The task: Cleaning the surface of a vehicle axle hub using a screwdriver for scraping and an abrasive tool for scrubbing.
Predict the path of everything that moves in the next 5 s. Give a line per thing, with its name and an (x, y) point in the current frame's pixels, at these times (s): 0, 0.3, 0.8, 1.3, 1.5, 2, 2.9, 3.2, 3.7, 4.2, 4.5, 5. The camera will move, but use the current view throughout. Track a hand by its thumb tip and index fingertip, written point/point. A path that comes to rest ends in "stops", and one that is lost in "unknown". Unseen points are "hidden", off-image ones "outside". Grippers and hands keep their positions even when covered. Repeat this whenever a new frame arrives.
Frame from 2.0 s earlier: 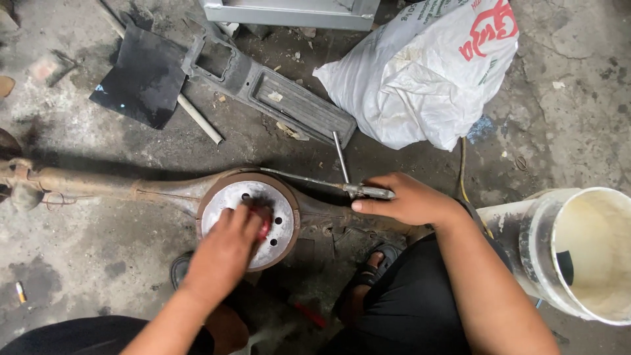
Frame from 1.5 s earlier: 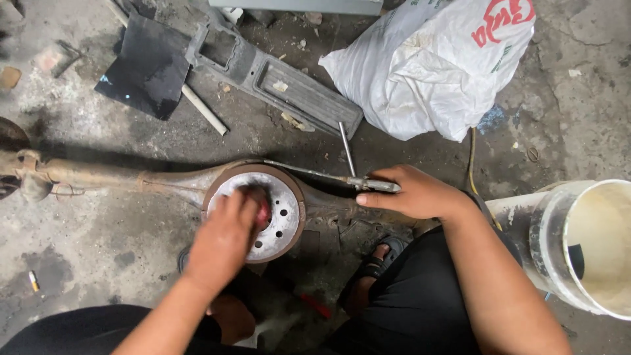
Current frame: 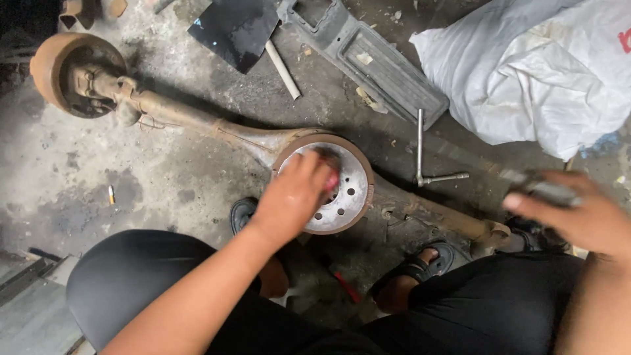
metal air blow gun with long nozzle: (523, 181) (501, 171) (500, 164) (494, 166) (493, 164) (491, 184) (484, 182) (483, 169) (480, 175) (474, 171) (466, 170) (473, 157)
red wire cup brush: (329, 177) (343, 169) (371, 207) (349, 164) (364, 200) (321, 185) (326, 203) (346, 214) (303, 177) (310, 177) (346, 175) (346, 172)
left hand: (331, 191)/(331, 181) (338, 187)/(350, 166) (349, 203)/(372, 193) (342, 176)/(347, 161) (355, 214)/(373, 204) (290, 208)/(320, 188) (299, 234)/(335, 210) (322, 229)/(356, 215) (293, 196)/(305, 179) (302, 201)/(313, 187) (316, 205)/(351, 181) (321, 200)/(355, 176)
right hand: (511, 204)/(510, 203) (496, 194)/(505, 200) (488, 185)/(493, 183) (480, 186)/(484, 183) (480, 184)/(483, 178) (485, 211)/(488, 204) (479, 204)/(483, 201) (477, 192)/(481, 190) (473, 194)/(476, 192) (467, 191)/(475, 194) (462, 191)/(475, 200) (464, 179)/(471, 183)

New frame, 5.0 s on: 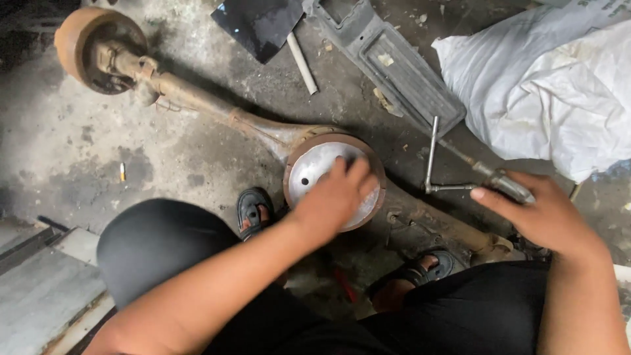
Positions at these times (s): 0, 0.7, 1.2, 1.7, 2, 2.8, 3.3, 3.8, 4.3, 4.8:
metal air blow gun with long nozzle: (487, 173) (434, 178) (405, 194) (401, 183) stops
red wire cup brush: (359, 176) (332, 171) (335, 178) (345, 182) (357, 186) (363, 191) stops
red-handled brush: (344, 283) (344, 283) (344, 283) (344, 283) (344, 283) (344, 283) (344, 283) (348, 280) (351, 284) (357, 292)
left hand: (331, 201)/(367, 180) (325, 187)/(331, 175) (326, 197)/(330, 176) (346, 204)/(342, 156) (363, 210)/(353, 166) (357, 296)/(357, 294) (355, 292)/(352, 282) (347, 273)/(344, 270) (345, 275)/(344, 269) (344, 296)/(334, 291)
right hand: (477, 193)/(483, 198) (423, 198)/(442, 177) (408, 210)/(420, 193) (374, 207)/(378, 154) (359, 224)/(361, 167) (360, 211)/(365, 174) (367, 211)/(376, 175) (362, 211)/(374, 175) (366, 212)/(357, 181) (369, 210)/(366, 181)

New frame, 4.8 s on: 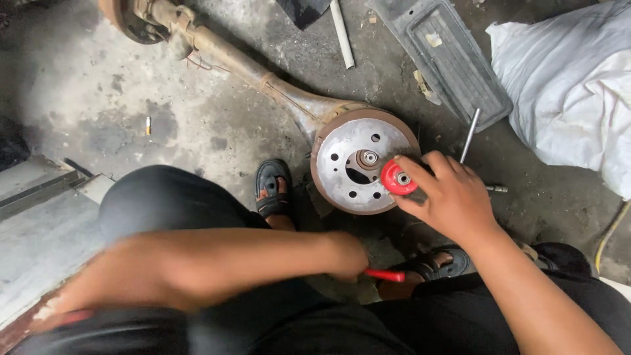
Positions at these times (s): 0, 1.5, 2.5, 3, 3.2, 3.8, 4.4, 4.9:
red wire cup brush: (399, 176) (325, 153) (421, 198) (439, 184) (432, 197) (424, 200) (438, 201) (425, 204)
red-handled brush: (377, 274) (241, 80) (372, 117) (439, 132) (451, 133) (445, 133) (438, 133) (424, 138)
left hand: (353, 277)/(344, 270) (307, 116)/(301, 116) (391, 150)/(392, 141) (413, 159)/(413, 153) (413, 159)/(413, 152) (411, 155)/(416, 146) (408, 157)/(410, 148) (402, 153)/(409, 151)
right hand: (398, 194)/(401, 163) (321, 175)/(326, 136) (411, 215)/(425, 186) (419, 206)/(437, 172) (421, 210)/(437, 176) (413, 215)/(430, 182) (422, 221)/(445, 192) (405, 223)/(436, 199)

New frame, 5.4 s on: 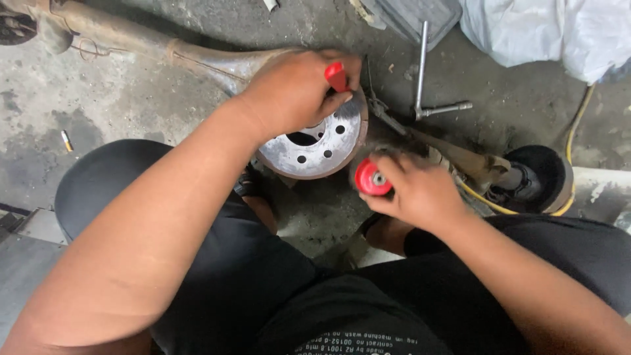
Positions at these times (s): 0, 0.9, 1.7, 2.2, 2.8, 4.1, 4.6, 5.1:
red wire cup brush: (373, 177) (416, 116) (372, 156) (369, 157) (370, 160) (370, 164) (370, 169) (381, 159)
red-handled brush: (338, 79) (323, 79) (327, 80) (331, 93) (336, 90) (343, 101) (345, 100) (342, 95)
left hand: (340, 97)/(348, 90) (340, 97)/(345, 93) (347, 97)/(344, 94) (345, 103)/(342, 95) (345, 102)/(346, 94) (344, 108)/(352, 95) stops
right hand: (365, 193)/(382, 159) (404, 142)/(426, 98) (362, 169)/(388, 129) (360, 175)/(383, 137) (360, 170)/(389, 137) (366, 178)/(384, 143) (364, 181)/(379, 142) (374, 175)/(382, 136)

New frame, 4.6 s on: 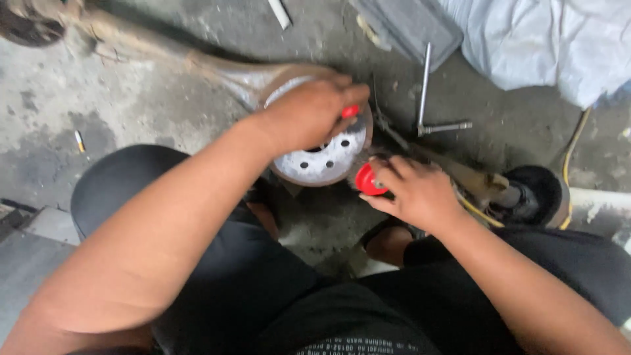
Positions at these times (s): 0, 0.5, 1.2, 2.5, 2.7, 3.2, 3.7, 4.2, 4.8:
red wire cup brush: (372, 178) (383, 169) (381, 155) (344, 137) (297, 127) (263, 127) (256, 132) (315, 71) (387, 148)
red-handled brush: (351, 112) (349, 108) (347, 110) (299, 240) (323, 212) (327, 216) (331, 214) (327, 212) (327, 204)
left hand: (349, 120)/(360, 105) (351, 122)/(359, 105) (348, 121)/(353, 112) (261, 236)/(291, 202) (303, 227)/(319, 168) (319, 245)/(323, 172) (328, 243)/(326, 171) (300, 222)/(329, 174) (299, 199)/(334, 171)
right hand: (366, 190)/(381, 154) (375, 185)/(384, 148) (364, 178)/(379, 140) (337, 159)/(345, 111) (292, 148)/(294, 100) (263, 142)/(260, 101) (260, 151)/(247, 102) (305, 107)/(314, 52) (377, 171)/(387, 131)

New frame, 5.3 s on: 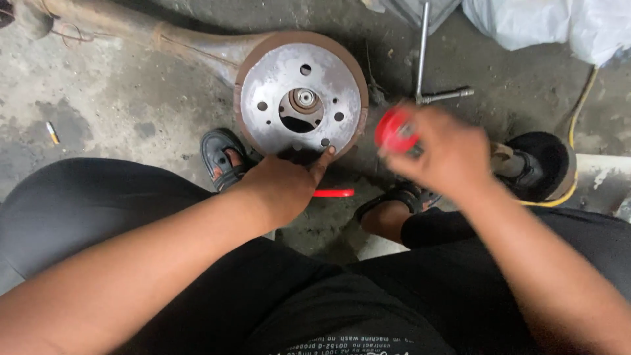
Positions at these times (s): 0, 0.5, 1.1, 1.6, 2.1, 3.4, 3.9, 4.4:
red wire cup brush: (396, 131) (389, 142) (378, 140) (387, 128) (404, 116) (384, 141) (392, 126) (395, 125)
red-handled brush: (323, 193) (316, 192) (315, 190) (312, 121) (327, 148) (332, 173) (304, 119) (318, 134)
left hand: (293, 189)/(326, 156) (285, 189)/(324, 155) (273, 201)/(325, 154) (342, 151)/(339, 138) (364, 153)/(368, 145) (351, 179)/(345, 174) (337, 124)/(342, 112) (339, 135)/(341, 126)
right hand: (385, 149)/(400, 108) (381, 171)/(392, 128) (372, 155)/(381, 115) (375, 158)/(385, 118) (395, 143)/(413, 91) (381, 158)/(385, 111) (388, 151)/(395, 107) (386, 160)/(385, 121)

